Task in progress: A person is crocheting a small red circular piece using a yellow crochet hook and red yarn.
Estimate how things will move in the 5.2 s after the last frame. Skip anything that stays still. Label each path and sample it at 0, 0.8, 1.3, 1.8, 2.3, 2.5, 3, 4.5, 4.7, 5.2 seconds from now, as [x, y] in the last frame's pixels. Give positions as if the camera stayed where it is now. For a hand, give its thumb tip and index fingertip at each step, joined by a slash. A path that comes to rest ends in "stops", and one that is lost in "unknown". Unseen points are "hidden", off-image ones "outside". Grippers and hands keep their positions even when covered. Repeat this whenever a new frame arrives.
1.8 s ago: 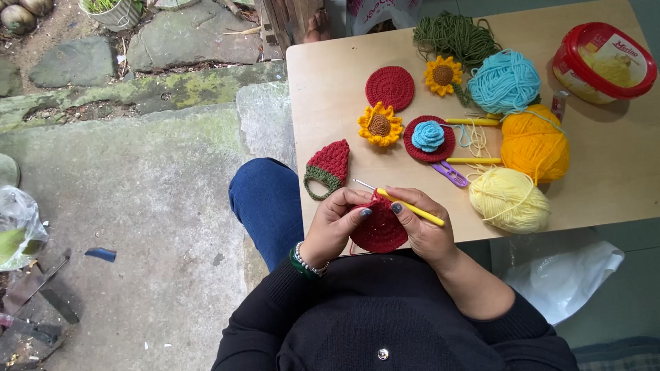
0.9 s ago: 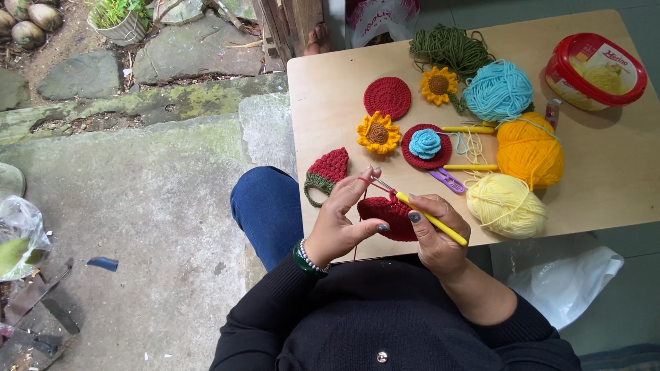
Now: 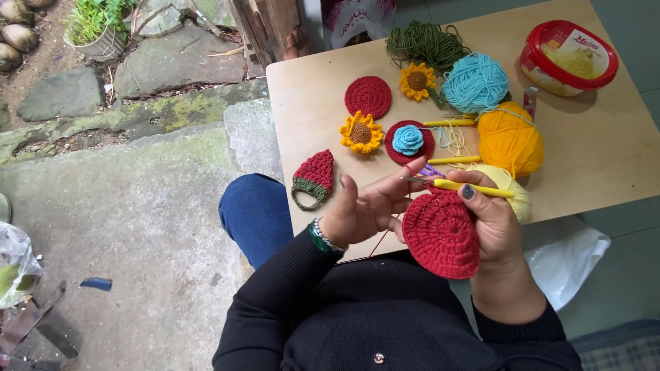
yellow crochet hook: [462, 188] [444, 206] [429, 187] [450, 196] [461, 205] [443, 226] [410, 236] [421, 195] [422, 198] [416, 192]
unfinished red crochet circle: [440, 234] [400, 213] [399, 220] [388, 232] [386, 222] [384, 206] [381, 216] [385, 226] stops
left hand: [336, 173]/[425, 159] [399, 204]/[384, 149] [405, 204]/[392, 157] [394, 224]/[400, 186] [386, 215]/[395, 178] [385, 210]/[388, 170] [381, 215]/[383, 175] [396, 218]/[389, 174] [395, 217]/[375, 158] [389, 235]/[395, 187]
right hand: [465, 189]/[454, 175] [440, 209]/[431, 195] [434, 192]/[428, 178] [450, 197]/[441, 195] [443, 206]/[438, 202] [424, 219]/[421, 213] [400, 239]/[392, 237] [421, 190]/[415, 185] [417, 193]/[410, 187] [412, 187]/[405, 186]

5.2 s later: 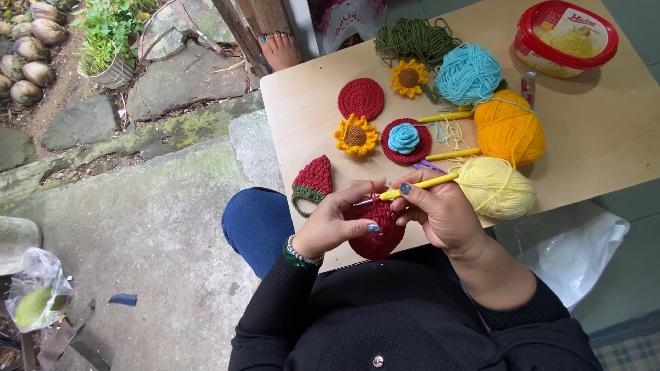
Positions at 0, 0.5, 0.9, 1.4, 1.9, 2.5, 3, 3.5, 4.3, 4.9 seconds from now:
yellow crochet hook: [408, 189] [407, 192] [406, 199] [402, 203] [405, 211] [433, 216] [434, 226] [440, 231] [418, 214] [410, 208]
unfinished red crochet circle: [376, 229] [372, 220] [367, 210] [367, 212] [366, 204] [374, 225] [373, 229] [370, 237] [371, 216] [370, 209]
left hand: [382, 234]/[386, 186] [382, 211]/[370, 168] [375, 201]/[354, 163] [374, 201]/[342, 165] [380, 202]/[347, 172] [377, 220]/[363, 174] [375, 229]/[376, 182] [365, 236]/[387, 195] [382, 215]/[356, 164] [383, 208]/[353, 169]
right hand: [403, 184]/[397, 184] [405, 186]/[397, 182] [399, 194]/[396, 187] [403, 200]/[396, 193] [399, 210]/[397, 201] [420, 224]/[416, 214] [421, 235]/[418, 229] [430, 237]/[423, 232] [405, 211]/[398, 207] [414, 207]/[404, 198]

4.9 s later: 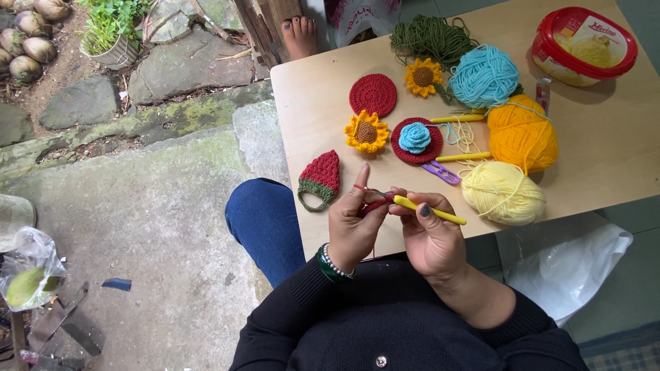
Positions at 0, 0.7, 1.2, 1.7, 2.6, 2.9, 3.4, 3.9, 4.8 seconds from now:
yellow crochet hook: [419, 207] [444, 227] [452, 237] [421, 213] [419, 203] [416, 204] [420, 199] [429, 202] [440, 208]
unfinished red crochet circle: [377, 206] [380, 229] [372, 248] [384, 221] [385, 233] [384, 226] [381, 215] [377, 227] [384, 235]
left hand: [391, 206]/[364, 165] [385, 235]/[389, 182] [365, 238]/[403, 196] [393, 210]/[358, 154] [382, 217]/[358, 155] [385, 213]/[363, 153] [377, 216]/[355, 147] [372, 214]/[354, 153] [375, 217]/[360, 158]
right hand: [423, 206]/[413, 197] [431, 236]/[426, 227] [443, 246]/[432, 244] [414, 210]/[404, 201] [419, 201]/[412, 194] [417, 198]/[409, 196] [423, 195]/[415, 194] [434, 195]/[426, 194] [442, 200]/[436, 200]

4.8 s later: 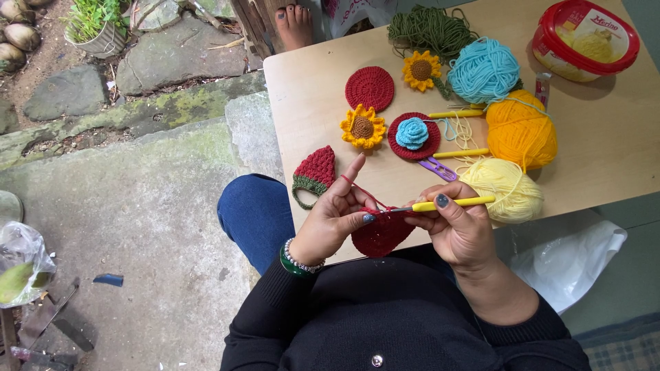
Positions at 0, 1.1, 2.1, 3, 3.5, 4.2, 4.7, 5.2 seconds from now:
yellow crochet hook: [439, 205] [439, 231] [419, 244] [430, 236] [406, 234] [413, 240] [421, 237] [433, 250]
unfinished red crochet circle: [382, 232] [382, 222] [382, 218] [378, 228] [382, 228] [388, 219] [373, 234] [367, 237]
left hand: [373, 214]/[358, 153] [372, 212]/[338, 160] [367, 209]/[340, 174] [370, 212]/[333, 159] [376, 219]/[346, 161] [378, 218]/[323, 155] [370, 226]/[353, 162] [365, 233]/[361, 166]
right hand: [442, 196]/[435, 196] [426, 224]/[425, 219] [403, 245]/[403, 235] [406, 230]/[408, 221] [394, 237]/[394, 226] [399, 241]/[395, 233] [412, 245]/[406, 235] [417, 254]/[412, 248]

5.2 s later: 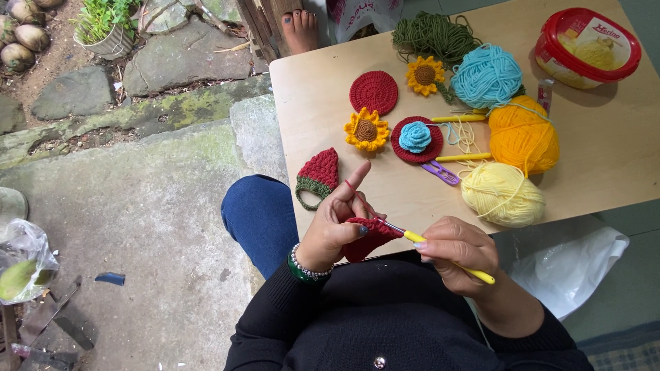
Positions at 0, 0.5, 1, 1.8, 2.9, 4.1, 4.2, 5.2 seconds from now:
yellow crochet hook: [435, 249] [444, 246] [422, 210] [422, 214] [449, 229] [420, 209] [422, 211] [422, 203]
unfinished red crochet circle: [369, 237] [367, 236] [375, 223] [380, 245] [372, 270] [383, 242] [385, 243] [378, 229]
left hand: [367, 233]/[364, 166] [365, 230]/[372, 171] [380, 221]/[370, 175] [387, 228]/[370, 170] [387, 265]/[396, 186] [340, 186]/[322, 152] [336, 185]/[321, 152] [332, 184]/[318, 153]
right hand: [419, 254]/[415, 247] [430, 253]/[425, 246] [429, 205]/[419, 202] [426, 207]/[415, 205] [450, 240]/[441, 238] [422, 207]/[413, 203] [422, 208]/[413, 202] [428, 200]/[417, 194]

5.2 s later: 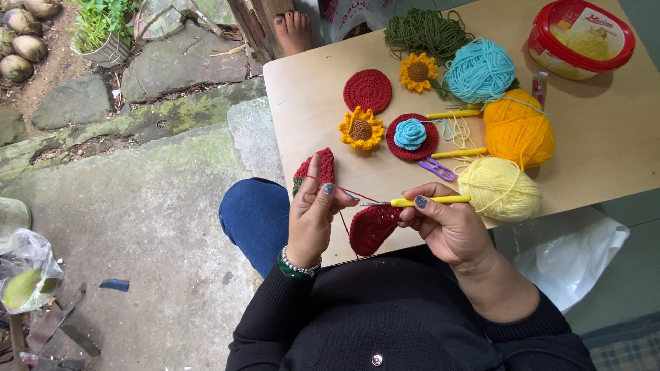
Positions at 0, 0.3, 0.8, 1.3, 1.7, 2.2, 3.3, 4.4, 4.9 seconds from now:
yellow crochet hook: [417, 202] [434, 188] [429, 179] [414, 193] [425, 208] [434, 216] [435, 224] [401, 241] [409, 250]
unfinished red crochet circle: [373, 229] [385, 212] [381, 202] [383, 245] [376, 221] [377, 229] [378, 216] [370, 212] [369, 216]
left hand: [327, 185]/[312, 154] [334, 184]/[325, 153] [364, 194]/[374, 187] [386, 230]/[382, 237] [387, 217]/[385, 177] [382, 223]/[380, 188] [376, 214]/[371, 183] [374, 214]/[360, 176] [369, 215]/[363, 177]
right hand: [422, 199]/[411, 193] [442, 186]/[431, 176] [436, 176]/[420, 168] [421, 189]/[406, 187] [424, 212]/[410, 201] [436, 218]/[424, 213] [437, 225]/[428, 219] [395, 245]/[381, 239] [404, 261]/[393, 249]

